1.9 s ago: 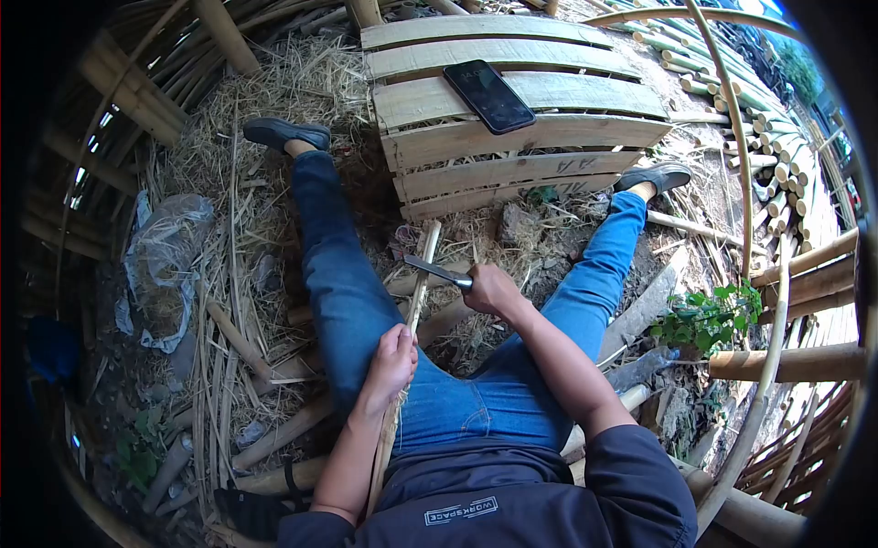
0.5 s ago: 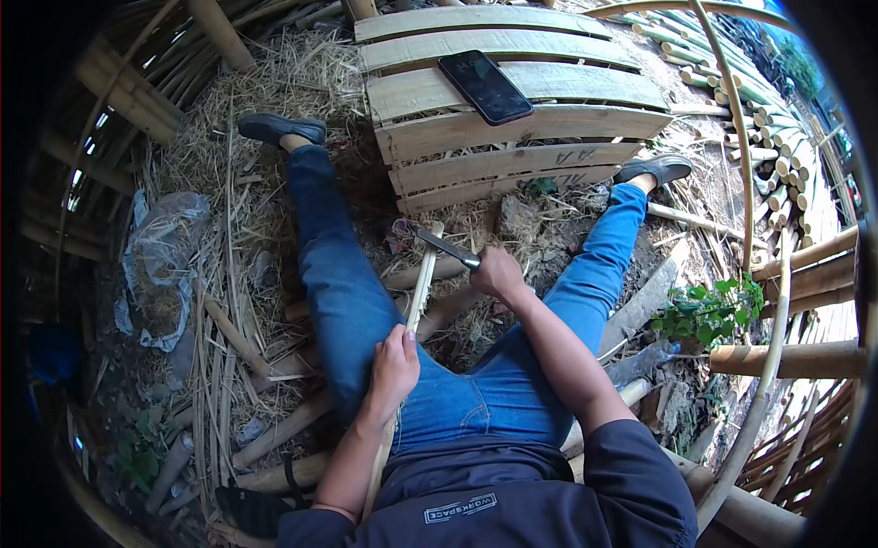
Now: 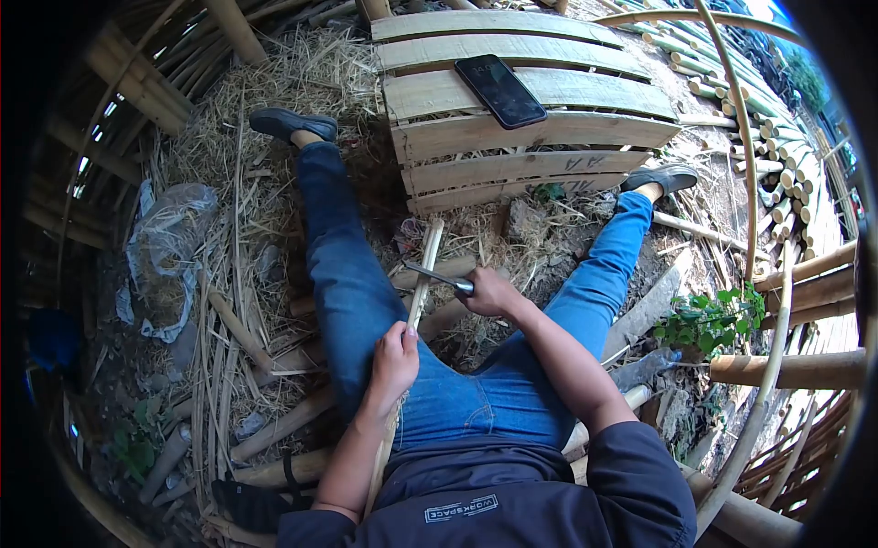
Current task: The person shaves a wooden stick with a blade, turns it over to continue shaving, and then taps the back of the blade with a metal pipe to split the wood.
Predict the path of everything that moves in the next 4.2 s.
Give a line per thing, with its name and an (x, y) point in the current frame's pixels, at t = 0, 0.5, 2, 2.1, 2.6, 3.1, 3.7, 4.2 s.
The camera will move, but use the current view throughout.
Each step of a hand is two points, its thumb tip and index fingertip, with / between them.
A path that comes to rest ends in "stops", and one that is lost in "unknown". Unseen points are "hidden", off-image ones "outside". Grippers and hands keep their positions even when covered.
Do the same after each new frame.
knife with a metal handle: (449, 281) (466, 252) (446, 283) (446, 284) (446, 281) (444, 280) (456, 261) (446, 279)
right hand: (459, 293)/(469, 292) (481, 270)/(483, 269) (461, 295)/(461, 293) (459, 295)/(462, 294) (448, 290)/(466, 295) (459, 290)/(462, 291) (474, 274)/(475, 270) (459, 291)/(462, 289)

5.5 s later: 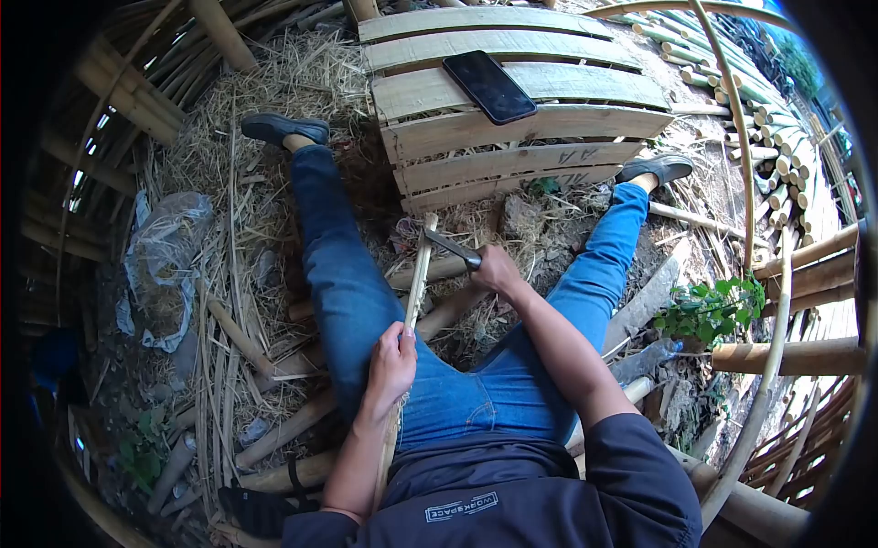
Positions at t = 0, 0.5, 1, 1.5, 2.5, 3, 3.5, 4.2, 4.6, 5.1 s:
knife with a metal handle: (460, 251) (447, 271) (459, 248) (442, 275) (441, 279) (464, 239) (455, 248) stops
right hand: (477, 269)/(476, 264) (459, 286)/(464, 284) (477, 266)/(478, 263) (461, 290)/(464, 285) (462, 288)/(459, 283) (471, 252)/(480, 256) (456, 262)/(471, 268) (476, 264)/(477, 260) (479, 262)/(478, 259) (479, 271)/(480, 264)

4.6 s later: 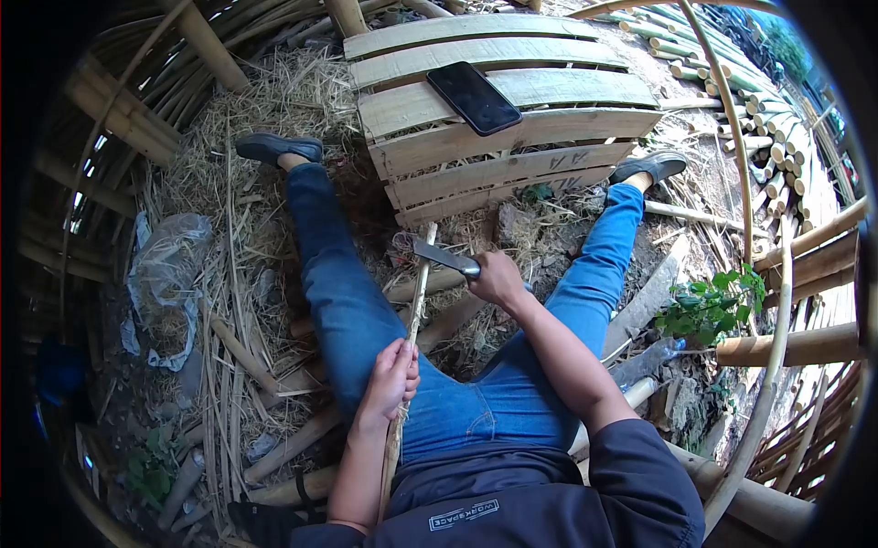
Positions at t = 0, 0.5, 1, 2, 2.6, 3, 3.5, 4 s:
knife with a metal handle: (457, 262) (454, 265) (456, 269) (441, 277) (444, 283) (464, 252) (441, 283) (462, 252)
left hand: (410, 341)/(415, 356) (410, 341)/(415, 359) (412, 341)/(415, 356) (392, 331)/(400, 338) (403, 333)/(404, 349) (413, 338)/(415, 353) (411, 337)/(413, 352) (420, 340)/(419, 357)
right hand: (473, 272)/(473, 269) (474, 282)/(475, 274) (478, 281)/(478, 274) (449, 293)/(459, 289) (468, 292)/(469, 289) (479, 269)/(482, 268) (462, 297)/(464, 294) (480, 267)/(483, 265)

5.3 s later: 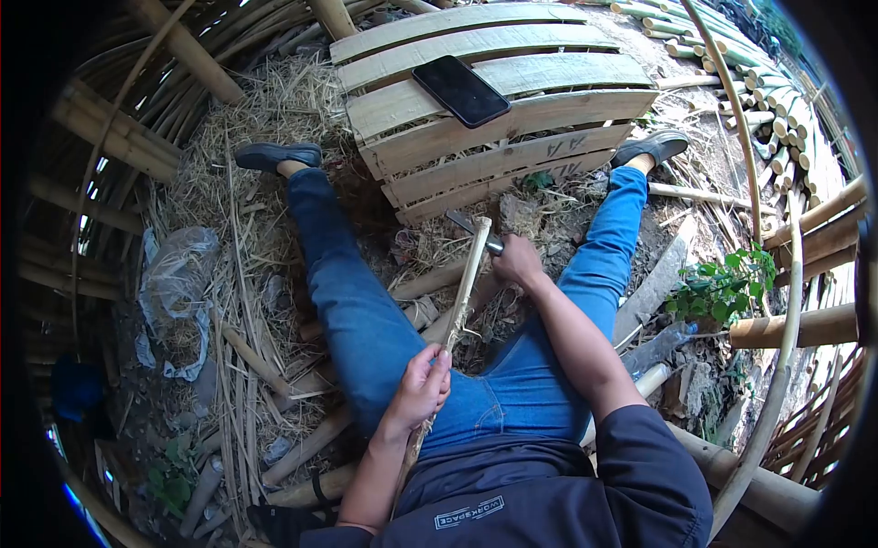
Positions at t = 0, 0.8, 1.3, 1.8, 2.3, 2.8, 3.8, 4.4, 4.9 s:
pale wooden stick: (446, 351) (415, 347) (419, 348) (419, 349) (416, 349) (413, 347) (421, 351) (418, 352) (414, 349)
knife with a metal handle: (483, 238) (446, 284) (456, 262) (462, 247) (458, 251) (443, 292) (462, 252) (452, 267) (456, 256)
left hand: (448, 353)/(450, 367) (405, 333)/(422, 347) (428, 342)/(426, 356) (425, 346)/(426, 357) (422, 345)/(422, 354) (418, 342)/(419, 354) (433, 351)/(431, 357) (422, 344)/(424, 356) (414, 340)/(420, 350)
right hand: (494, 252)/(501, 254) (465, 292)/(468, 290) (477, 273)/(477, 270) (480, 263)/(480, 259) (474, 269)/(474, 263) (463, 295)/(463, 291) (483, 264)/(485, 263) (474, 279)/(476, 275) (464, 276)/(472, 273)

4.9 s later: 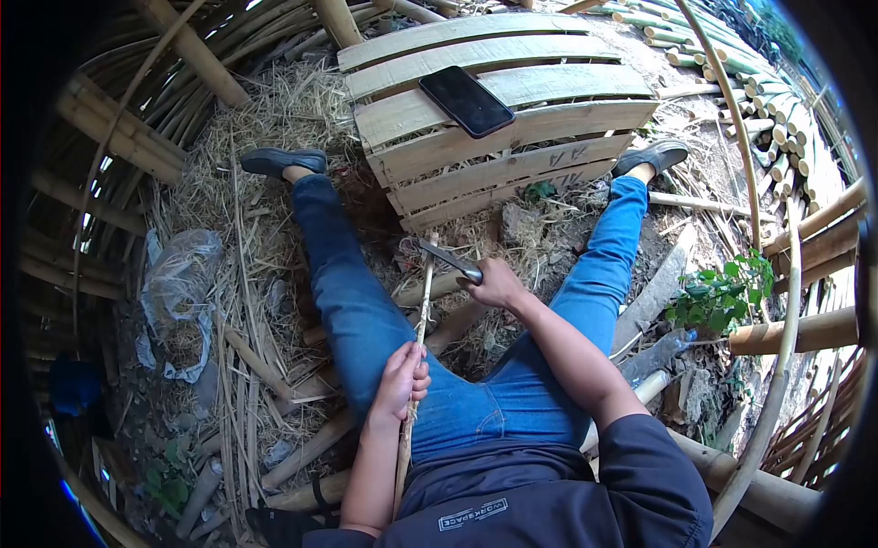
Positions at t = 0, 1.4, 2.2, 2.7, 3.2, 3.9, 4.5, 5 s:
knife with a metal handle: (460, 264) (460, 258) (458, 266) (463, 258) (448, 280) (450, 285) (467, 260) (475, 249)
right hand: (467, 284)/(474, 281) (477, 275)/(480, 272) (478, 276)/(480, 271) (475, 276)/(480, 273) (461, 291)/(467, 288) (472, 294)/(474, 290) (482, 273)/(484, 271) (476, 268)/(487, 272)

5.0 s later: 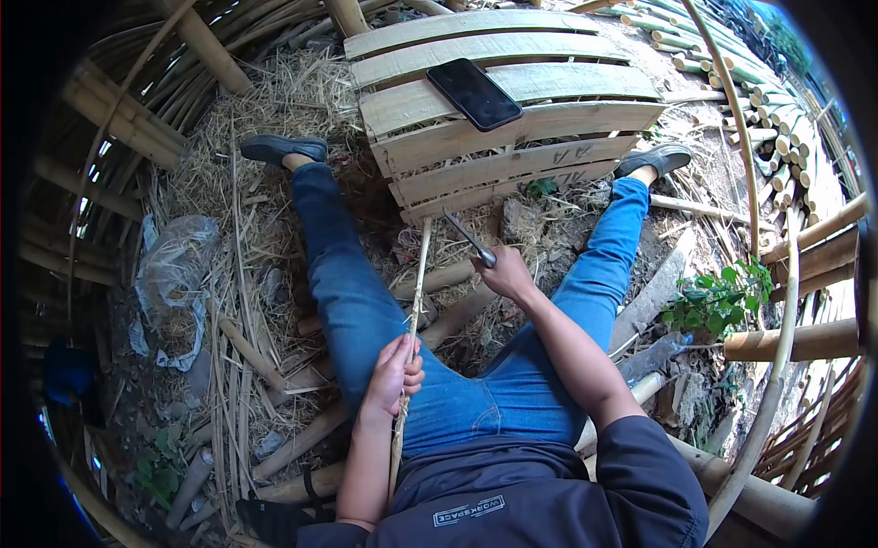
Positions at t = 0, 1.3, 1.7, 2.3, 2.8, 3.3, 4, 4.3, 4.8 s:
knife with a metal handle: (476, 244) (452, 273) (467, 250) (463, 259) (455, 275) (463, 252) (459, 259) (463, 256) (452, 269)
left hand: (407, 334)/(416, 349) (416, 336)/(419, 354) (423, 343)/(424, 359) (422, 345)/(423, 362) (419, 338)/(423, 355) (421, 341)/(423, 358) stops
right hand: (476, 262)/(486, 267) (460, 285)/(469, 285) (482, 266)/(485, 264) (479, 276)/(480, 273) (473, 285)/(474, 282) (480, 268)/(483, 262) (475, 275)/(475, 272) stops

